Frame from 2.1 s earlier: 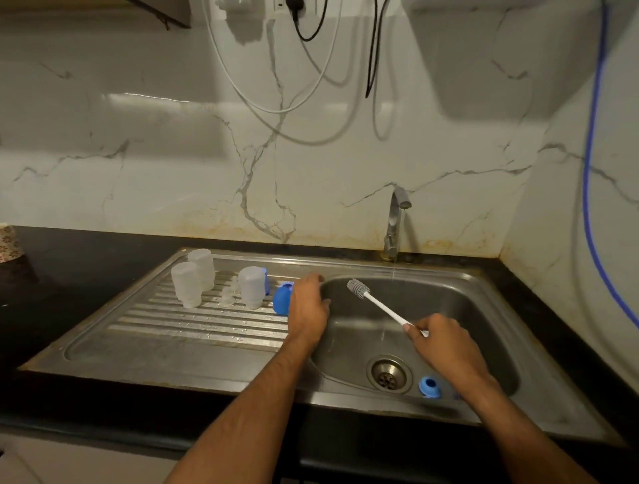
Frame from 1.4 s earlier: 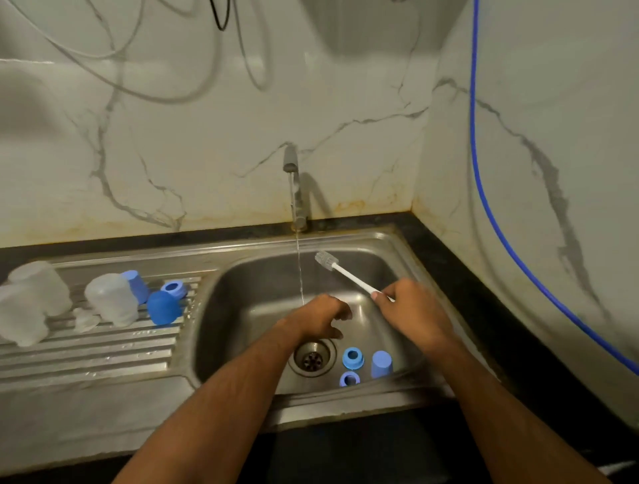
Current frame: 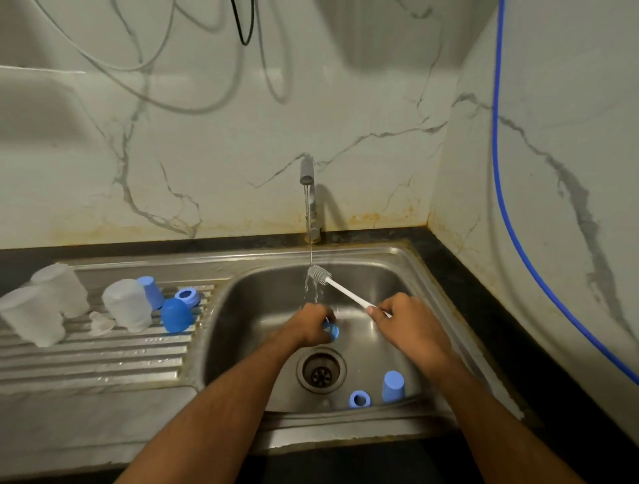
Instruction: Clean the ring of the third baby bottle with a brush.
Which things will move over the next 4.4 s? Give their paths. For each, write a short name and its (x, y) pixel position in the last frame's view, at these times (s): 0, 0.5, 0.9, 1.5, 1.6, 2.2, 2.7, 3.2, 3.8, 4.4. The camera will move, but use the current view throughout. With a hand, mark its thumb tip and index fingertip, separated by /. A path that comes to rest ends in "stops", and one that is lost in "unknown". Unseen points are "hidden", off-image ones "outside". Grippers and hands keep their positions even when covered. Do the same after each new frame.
white bottle brush with grey bristles: (349, 294) (331, 289) (321, 291) (318, 286) (323, 293) (320, 300) (319, 292) (322, 288) (322, 293) (346, 282)
light blue bottle ring: (330, 330) (275, 287) (281, 281) (280, 279) (282, 281) (282, 274) (282, 270) (282, 275) (285, 283) (276, 279)
left hand: (330, 336)/(332, 323) (269, 282)/(275, 283) (275, 279)/(283, 280) (269, 273)/(276, 274) (273, 274)/(279, 274) (270, 270)/(275, 267) (270, 267)/(275, 264) (273, 269)/(277, 269) (282, 284)/(289, 277) (277, 273)/(279, 269)
right hand: (367, 304)/(378, 317) (352, 300)/(359, 308) (345, 295)/(349, 300) (342, 292)/(353, 303) (345, 299)/(358, 315) (345, 309)/(355, 323) (346, 300)/(357, 314) (347, 295)/(359, 311) (346, 303)/(351, 316) (369, 295)/(373, 307)

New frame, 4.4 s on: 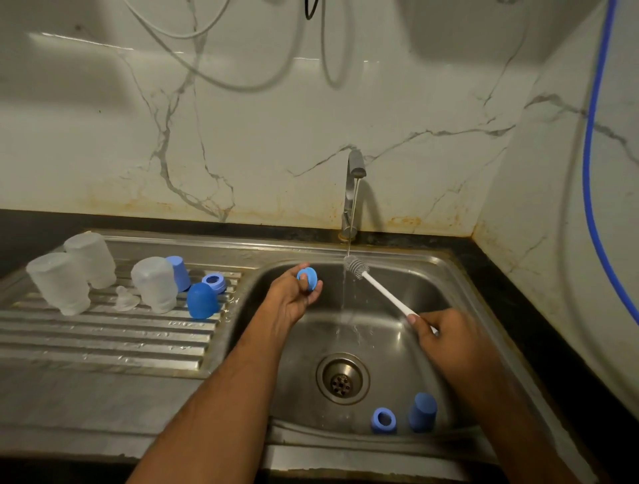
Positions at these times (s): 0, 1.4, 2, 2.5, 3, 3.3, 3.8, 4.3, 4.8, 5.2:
white bottle brush with grey bristles: (387, 293) (349, 300) (352, 304) (358, 297) (357, 295) (358, 296) (352, 296) (359, 299) stops
left hand: (310, 272)/(313, 268) (297, 284)/(305, 270) (301, 286)/(304, 272) (313, 273)/(313, 268) (311, 285)/(315, 273) (310, 280)/(317, 271) (314, 294)/(321, 283) (313, 293)/(320, 285) (308, 278)/(317, 271) (310, 286)/(314, 277)
right hand: (413, 311)/(414, 325) (373, 319)/(380, 341) (377, 321)/(384, 345) (381, 315)/(383, 334) (380, 313)/(383, 333) (382, 315)/(386, 336) (375, 314)/(379, 331) (381, 316)/(385, 334) (384, 320)/(390, 341) (386, 321)/(389, 337)

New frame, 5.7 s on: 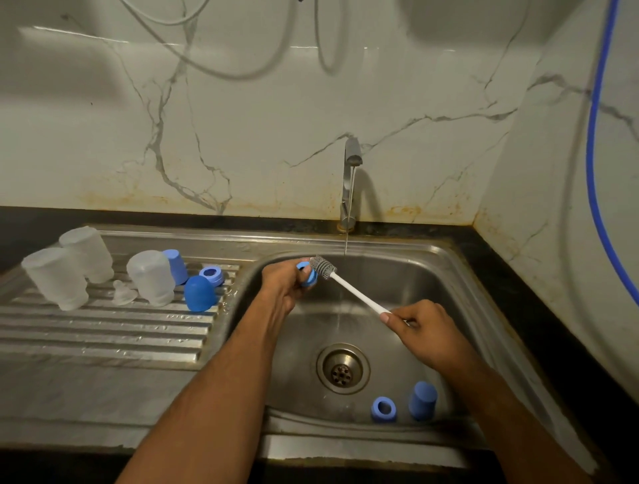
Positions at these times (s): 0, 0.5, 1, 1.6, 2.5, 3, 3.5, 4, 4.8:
white bottle brush with grey bristles: (358, 294) (383, 291) (356, 290) (365, 288) (383, 299) (384, 287) (397, 292) stops
light blue bottle ring: (307, 274) (318, 284) (324, 272) (324, 269) (318, 279) (334, 270) (352, 273) (345, 278) (343, 274)
left hand: (311, 273)/(312, 265) (320, 292)/(322, 280) (318, 274)/(325, 264) (320, 272)/(326, 265) (315, 285)/(317, 275) (330, 278)/(330, 268) (349, 275)/(350, 272) (339, 283)/(342, 277) (341, 274)/(343, 268)
right hand: (384, 312)/(389, 330) (408, 307)/(410, 315) (381, 311)/(386, 333) (390, 307)/(397, 330) (406, 315)/(412, 337) (405, 300)/(413, 320) (416, 304)/(425, 327) stops

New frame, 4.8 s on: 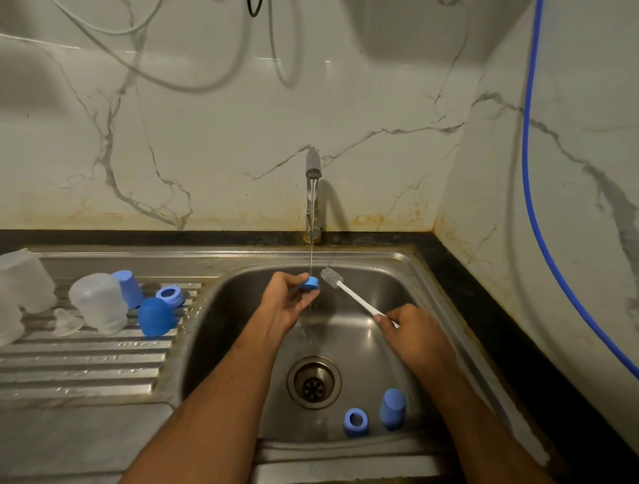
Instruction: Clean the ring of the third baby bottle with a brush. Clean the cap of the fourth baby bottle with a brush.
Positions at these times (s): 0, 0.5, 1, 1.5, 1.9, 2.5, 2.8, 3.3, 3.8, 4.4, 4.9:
white bottle brush with grey bristles: (358, 298) (355, 296) (357, 298) (356, 297) (360, 295) (358, 299) (357, 313) (332, 316) (266, 329) (243, 334) (246, 333)
light blue bottle ring: (310, 283) (307, 282) (308, 288) (305, 287) (319, 289) (319, 288) (314, 296) (288, 295) (188, 322) (148, 338) (138, 344)
left hand: (308, 284)/(310, 277) (303, 272)/(306, 280) (304, 280)/(313, 287) (300, 278)/(309, 287) (311, 280)/(315, 284) (312, 283)/(320, 289) (326, 289)/(318, 291) (295, 302)/(282, 288) (189, 337)/(175, 318) (140, 353)/(127, 333) (139, 346)/(122, 327)
right hand: (378, 311)/(387, 332) (376, 309)/(385, 328) (378, 308)/(387, 327) (378, 308)/(385, 324) (380, 308)/(387, 328) (378, 311)/(386, 330) (380, 325)/(388, 340) (355, 330)/(364, 343) (289, 346)/(304, 353) (266, 351)/(282, 360) (269, 353)/(286, 362)

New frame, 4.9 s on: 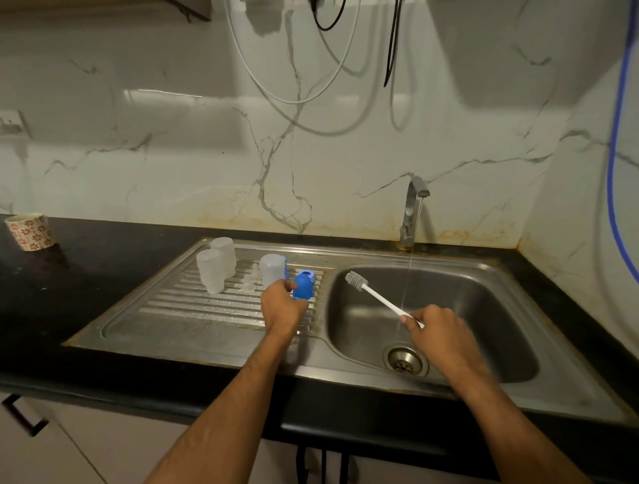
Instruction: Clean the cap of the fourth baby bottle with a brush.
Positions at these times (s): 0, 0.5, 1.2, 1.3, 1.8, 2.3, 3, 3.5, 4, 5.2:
white bottle brush with grey bristles: (383, 299) (429, 298) (481, 288) (483, 288) (479, 296) (466, 297) (450, 290) (450, 289) (434, 295) (422, 287)
periwinkle blue bottle cap: (487, 379) (487, 379) (487, 379) (487, 379) (493, 383) (475, 354) (418, 294) (402, 281) (404, 279) (392, 262)
left hand: (305, 302)/(297, 288) (361, 300)/(355, 283) (465, 355)/(468, 336) (474, 366)/(479, 346) (483, 397)/(488, 379) (471, 365)/(467, 349) (414, 302)/(407, 301) (398, 297)/(392, 280) (403, 289)/(406, 278) (391, 257)/(387, 263)
right hand: (402, 313)/(410, 324) (453, 313)/(460, 323) (505, 301)/(509, 310) (508, 301)/(512, 310) (501, 309)/(506, 319) (487, 307)/(492, 322) (469, 298)/(478, 307) (472, 297)/(478, 307) (454, 302)/(460, 309) (442, 300)/(445, 310)

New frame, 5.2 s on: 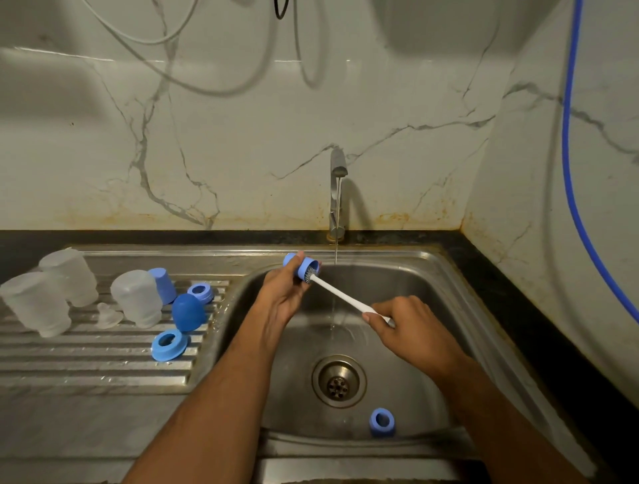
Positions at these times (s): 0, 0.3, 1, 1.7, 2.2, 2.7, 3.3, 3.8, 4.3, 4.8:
left hand: (305, 256)/(305, 263) (311, 260)/(312, 266) (314, 267)/(313, 273) (310, 262)/(310, 268) (311, 262)/(311, 268) (305, 261)/(305, 267) (309, 260)/(310, 266) (309, 266)/(311, 270) (301, 260)/(301, 264) (303, 261)/(302, 267)
right hand: (364, 311)/(370, 321) (378, 301)/(380, 302) (366, 314)/(373, 330) (362, 313)/(367, 325) (369, 306)/(373, 325) (374, 308)/(379, 323) (362, 309)/(369, 324) (363, 309)/(372, 331) (369, 307)/(376, 328) (366, 308)/(368, 316)

